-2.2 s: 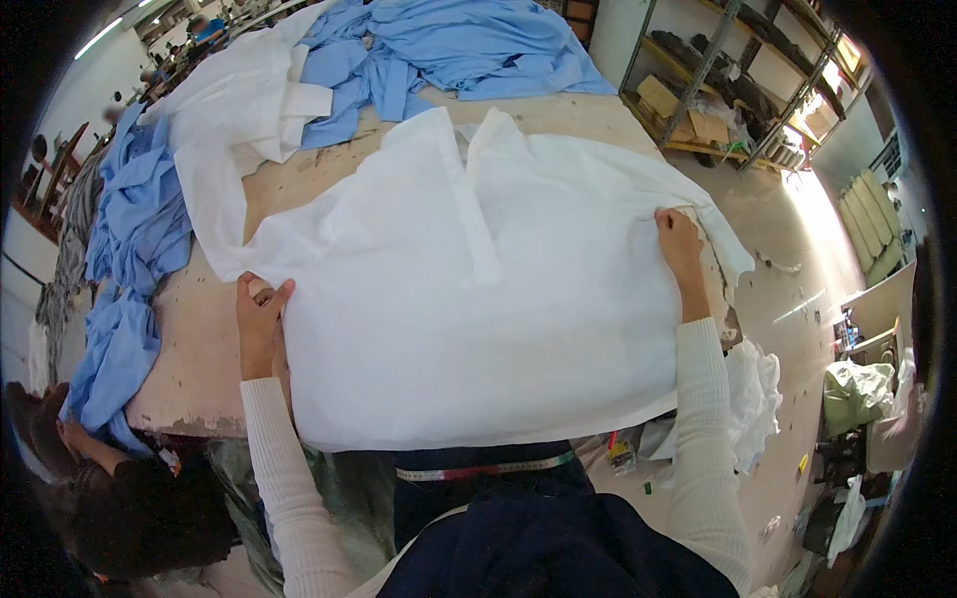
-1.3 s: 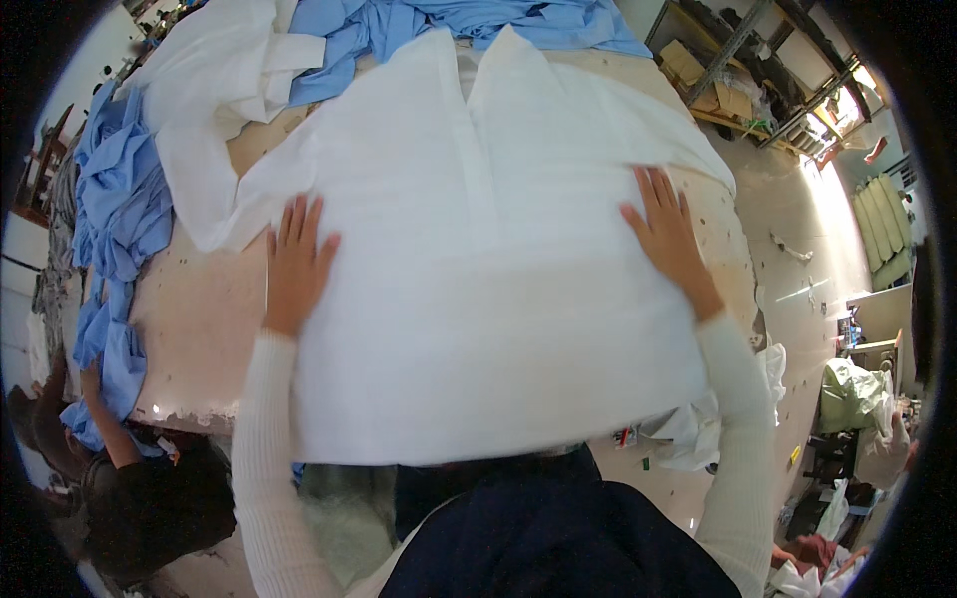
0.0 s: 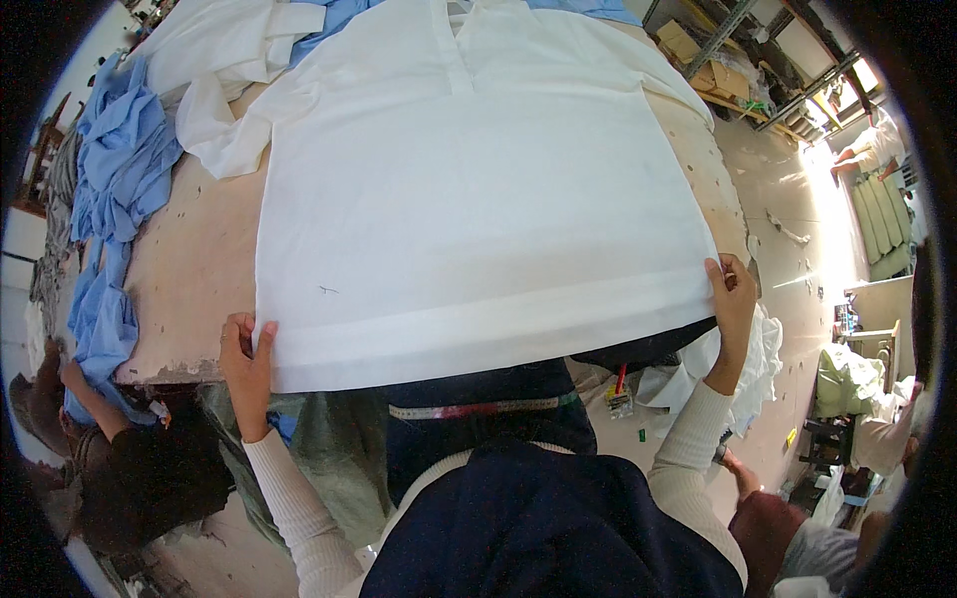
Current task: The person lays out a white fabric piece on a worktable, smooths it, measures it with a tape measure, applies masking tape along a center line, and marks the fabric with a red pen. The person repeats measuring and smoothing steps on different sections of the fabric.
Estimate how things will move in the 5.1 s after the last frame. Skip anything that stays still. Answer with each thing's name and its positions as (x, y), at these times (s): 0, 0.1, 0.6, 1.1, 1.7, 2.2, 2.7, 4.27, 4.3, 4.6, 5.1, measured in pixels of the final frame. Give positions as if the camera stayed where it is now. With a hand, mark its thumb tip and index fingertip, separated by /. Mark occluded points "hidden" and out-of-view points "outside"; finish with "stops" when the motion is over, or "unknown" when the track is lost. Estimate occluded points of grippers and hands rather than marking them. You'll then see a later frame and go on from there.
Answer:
white long-sleeved shirt: (471, 182) (469, 184) (473, 182) (476, 186) (481, 250) (490, 262) (489, 249) (489, 229) (487, 237) (496, 237) (506, 230)
left hand: (267, 323)/(253, 328) (255, 318)/(243, 326) (241, 283)/(240, 275) (227, 290)/(235, 283) (317, 320)/(313, 294) (269, 206)/(275, 201) (320, 140)/(321, 142) (495, 44)/(472, 53) (522, 47)/(493, 59) (496, 54)/(489, 60) (491, 50)/(455, 69)
right hand: (707, 264)/(713, 264) (713, 259)/(716, 255) (714, 228)/(713, 224) (733, 234)/(733, 225) (651, 260)/(650, 236) (634, 164)/(633, 152) (404, 50)/(416, 57) (563, 64)/(568, 69) (585, 75)/(593, 83) (589, 79)/(588, 85) (592, 92)/(593, 98)

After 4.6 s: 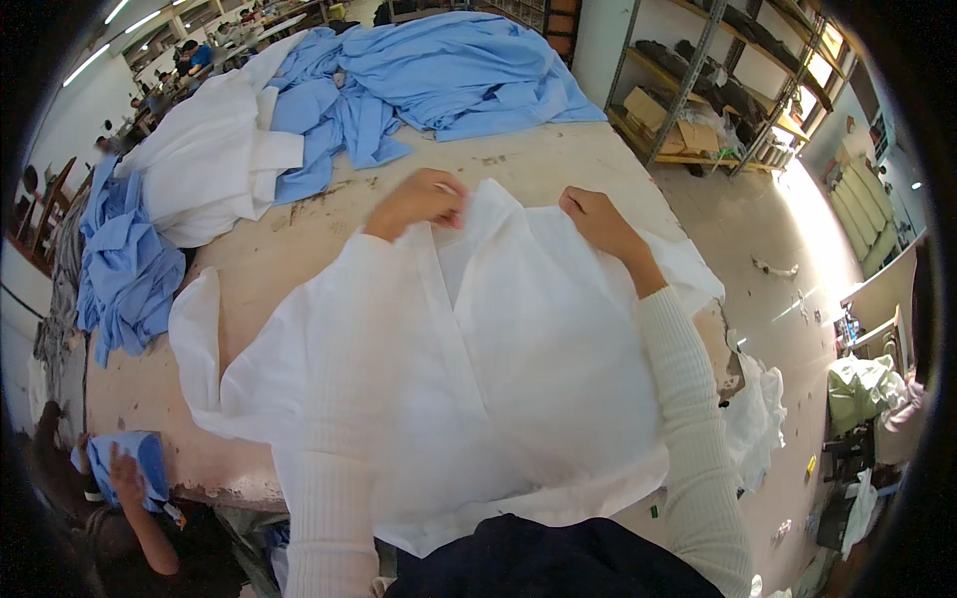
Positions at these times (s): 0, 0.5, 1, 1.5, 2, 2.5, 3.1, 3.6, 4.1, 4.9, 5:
white long-sleeved shirt: (481, 389) (491, 377) (485, 372) (476, 414) (485, 411) (477, 404) (479, 405) (480, 416) (475, 410) stops
left hand: (470, 196)/(464, 199) (465, 186)/(433, 208) (423, 152)/(420, 148) (322, 415)/(322, 387) (312, 318)/(309, 317) (423, 273)/(427, 257) (433, 257)/(427, 249) (434, 251)/(429, 243) (432, 249)/(424, 242) (436, 255)/(429, 253) (438, 256)/(429, 248)
right hand: (562, 204)/(562, 208) (566, 216)/(568, 219) (592, 196)/(591, 189) (564, 378)/(552, 346) (383, 247)/(394, 246) (450, 214)/(446, 210) (445, 253)/(445, 239) (500, 505)/(488, 496) (505, 509)/(492, 505) (507, 523)/(498, 516) (505, 523)/(497, 516)

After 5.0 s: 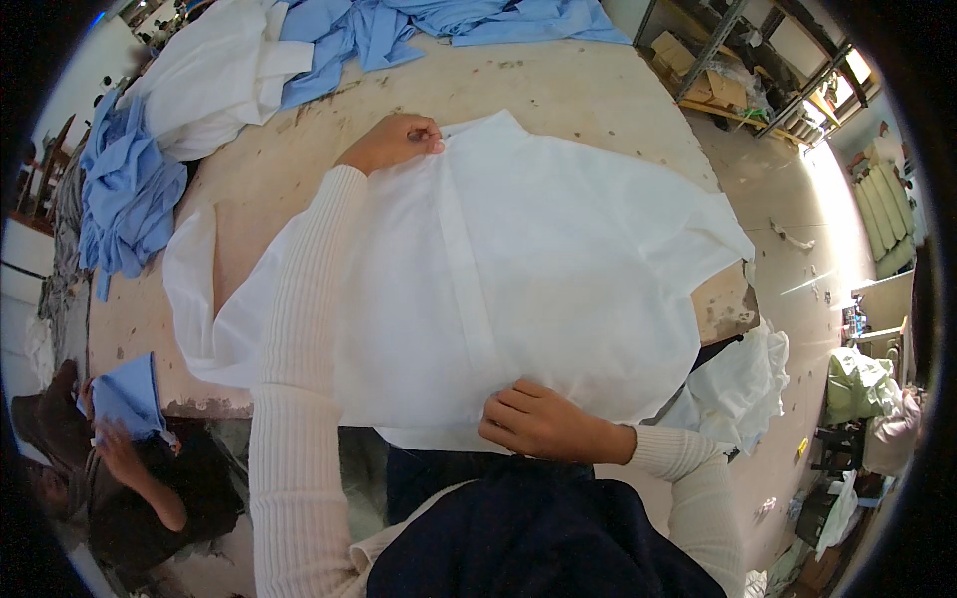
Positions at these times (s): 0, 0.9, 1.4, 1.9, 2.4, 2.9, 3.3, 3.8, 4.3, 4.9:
white long-sleeved shirt: (474, 302) (468, 292) (468, 287) (469, 287) (457, 291) (470, 304) (475, 305) (477, 315) stops
multicolored tape measure: hidden hidden hidden hidden hidden hidden hidden (437, 463) (513, 461) (656, 440)
left hand: (443, 152)/(434, 146) (442, 158)/(429, 131) (440, 157)/(427, 113) (441, 157)/(429, 115) (417, 137)/(406, 115) (463, 271)/(467, 241) (251, 324)/(255, 315) (307, 439)/(316, 448) (520, 473)/(524, 468) (523, 448)/(522, 445)
right hand: (501, 437)/(492, 428) (486, 413)/(453, 380) (490, 423)/(456, 389) (489, 423)/(455, 390) (594, 307)/(577, 301) (590, 139)/(593, 135) (707, 255)/(698, 236) (571, 490)/(553, 467) (590, 412)/(593, 404) (731, 340)/(733, 317)

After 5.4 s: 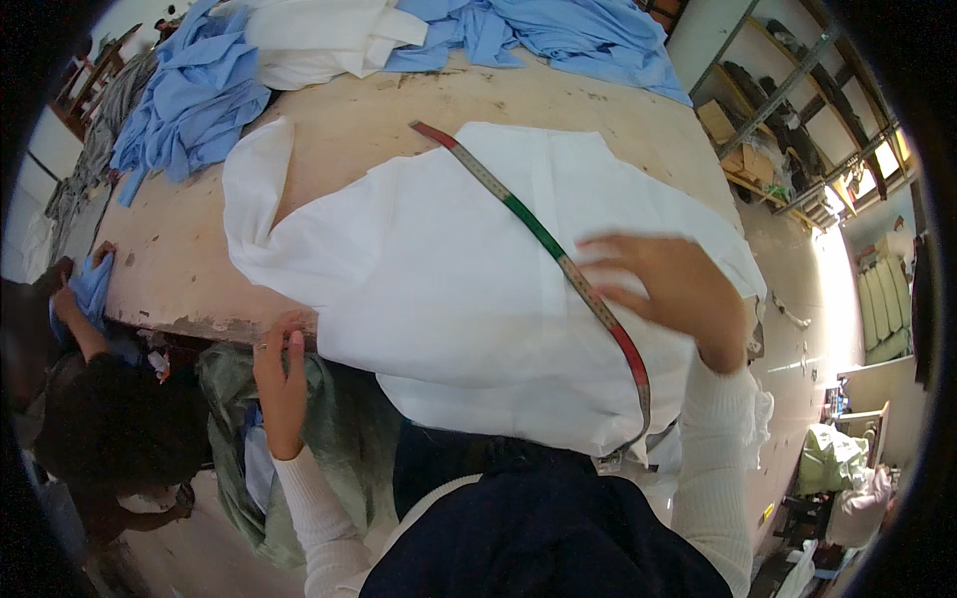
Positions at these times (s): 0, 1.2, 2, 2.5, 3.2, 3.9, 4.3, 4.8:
white long-sleeved shirt: (523, 292) (535, 288) (549, 276) stops
multicolored tape measure: (565, 263) (370, 307) (610, 346) (593, 332) (594, 349) (421, 148) (417, 176) (633, 180)
left hand: (293, 331)/(295, 319) (330, 308)/(328, 287) (312, 304)/(308, 285) (305, 304)/(300, 287) (271, 307)/(263, 300) (403, 160)/(402, 157) (402, 162)/(399, 165) (401, 168)/(394, 170)
right hand: (595, 285)/(595, 269) (394, 300)/(399, 306) (764, 362)/(762, 360) (725, 324)/(720, 328) (755, 359)/(756, 345) (442, 135)/(446, 158) (434, 164)/(443, 175) (702, 182)/(695, 154)

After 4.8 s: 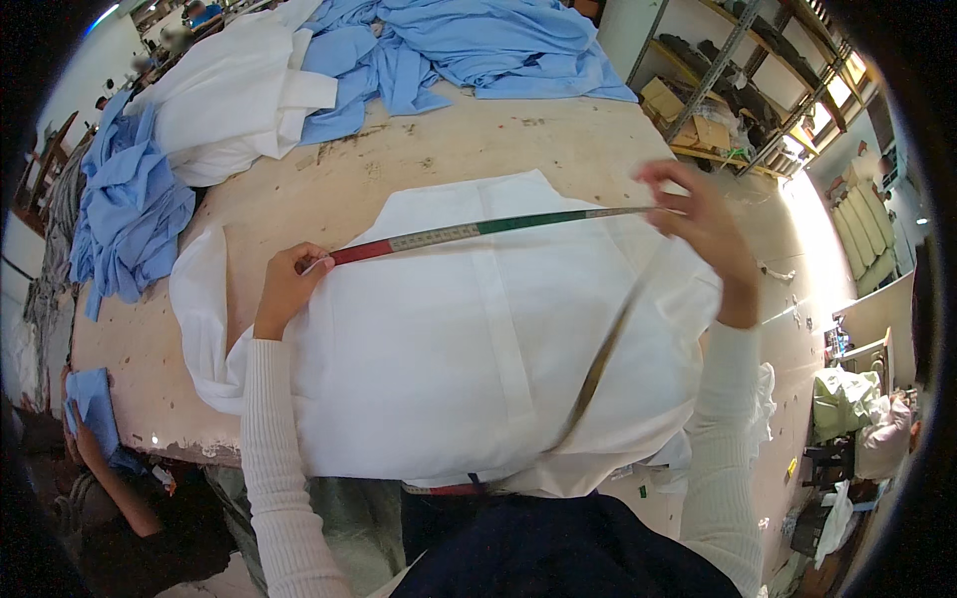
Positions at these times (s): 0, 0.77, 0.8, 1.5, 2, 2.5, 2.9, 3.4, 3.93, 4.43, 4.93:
white long-sleeved shirt: (504, 341) (504, 341) (504, 341) (503, 365) (494, 340) (482, 342) (486, 339) (487, 337) (486, 339) (496, 349) (502, 339)
multicolored tape measure: (576, 215) (604, 203) (609, 200) (524, 498) stops
left hand: (330, 263)/(324, 265) (502, 322)/(500, 267) (568, 362)/(566, 297) (414, 410)/(414, 371) (535, 301)/(538, 281) (531, 205)/(544, 194) (527, 202)/(539, 188) (524, 200)/(538, 186) (527, 200)/(541, 188) (450, 201)/(457, 189) (467, 194)/(464, 189)
right hand: (653, 216)/(640, 182) (645, 215)/(629, 198) (655, 214)/(637, 191) (703, 339)/(693, 323) (630, 243)/(622, 235) (608, 208)/(607, 214) (616, 211)/(616, 214) (615, 207)/(616, 205) (612, 213)/(614, 205) (497, 190)/(491, 184) (486, 190)/(486, 187)

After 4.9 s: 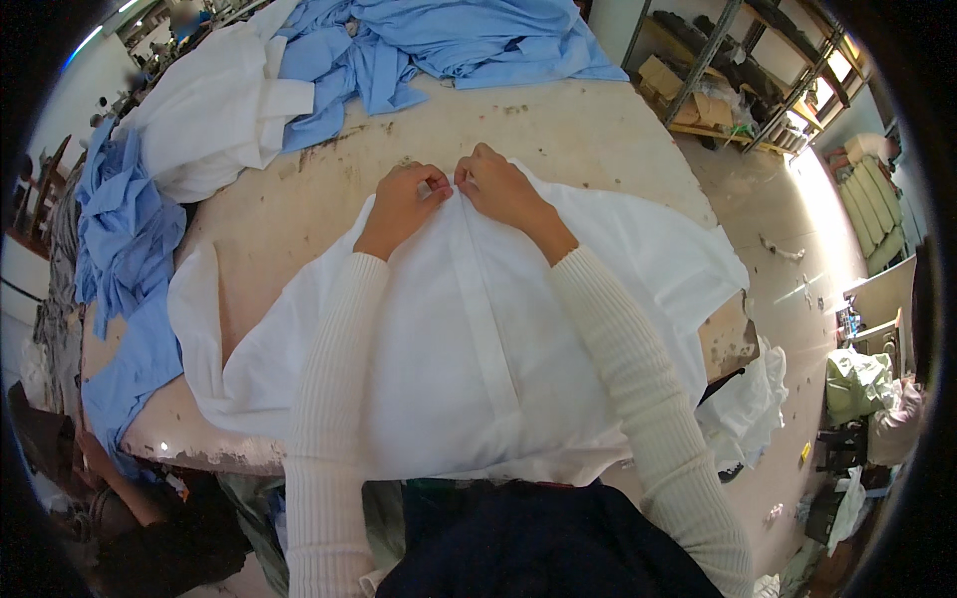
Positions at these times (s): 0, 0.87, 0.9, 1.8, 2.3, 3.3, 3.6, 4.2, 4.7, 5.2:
white long-sleeved shirt: (490, 336) (486, 362) (486, 361) (488, 342) (487, 335) (487, 337) (489, 348) stops
left hand: (445, 191)/(442, 185) (444, 191)/(438, 186) (443, 189)/(437, 185) (448, 188)/(440, 185) (443, 193)/(432, 168) (448, 194)/(437, 172) (416, 170)/(404, 161) (524, 443)/(531, 419) (533, 460)/(532, 416) (537, 463)/(531, 417)
right hand: (465, 184)/(464, 181) (515, 470)/(503, 458) (514, 469)/(503, 457) (521, 474)/(497, 431) (538, 473)/(504, 446) (531, 465)/(503, 446) (630, 407)/(637, 375) (687, 406)/(680, 395) (678, 408)/(677, 392) (659, 398)/(658, 382)

